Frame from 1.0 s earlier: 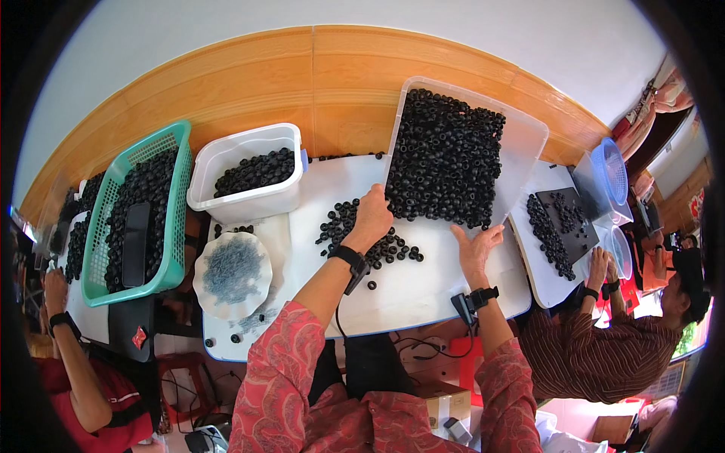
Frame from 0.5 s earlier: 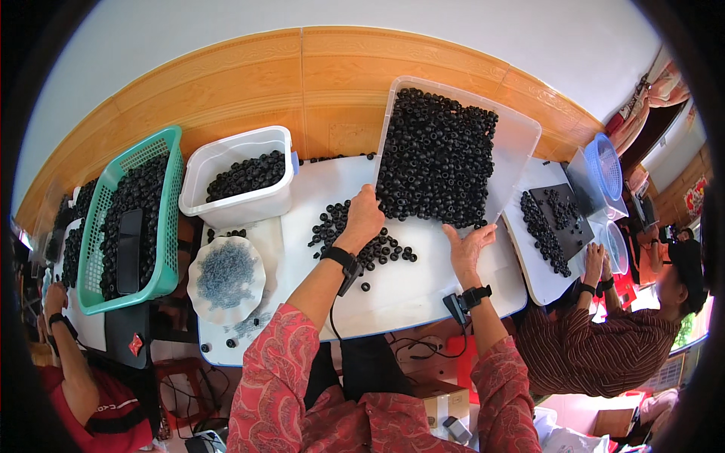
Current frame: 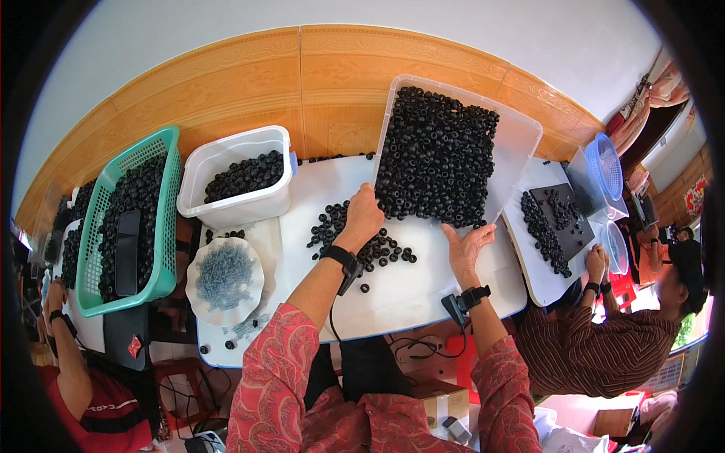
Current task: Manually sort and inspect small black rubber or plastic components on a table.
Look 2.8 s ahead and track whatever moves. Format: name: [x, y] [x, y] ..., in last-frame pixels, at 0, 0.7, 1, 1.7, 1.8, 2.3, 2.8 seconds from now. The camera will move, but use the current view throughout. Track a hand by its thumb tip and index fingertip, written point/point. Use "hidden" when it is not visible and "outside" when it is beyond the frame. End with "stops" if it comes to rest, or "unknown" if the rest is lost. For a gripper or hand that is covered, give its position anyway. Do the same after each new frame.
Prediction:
left hand: [373, 206]/[371, 196] [372, 205]/[368, 193] [371, 202]/[363, 184] [326, 298]/[323, 285] [324, 301]/[321, 289] stops

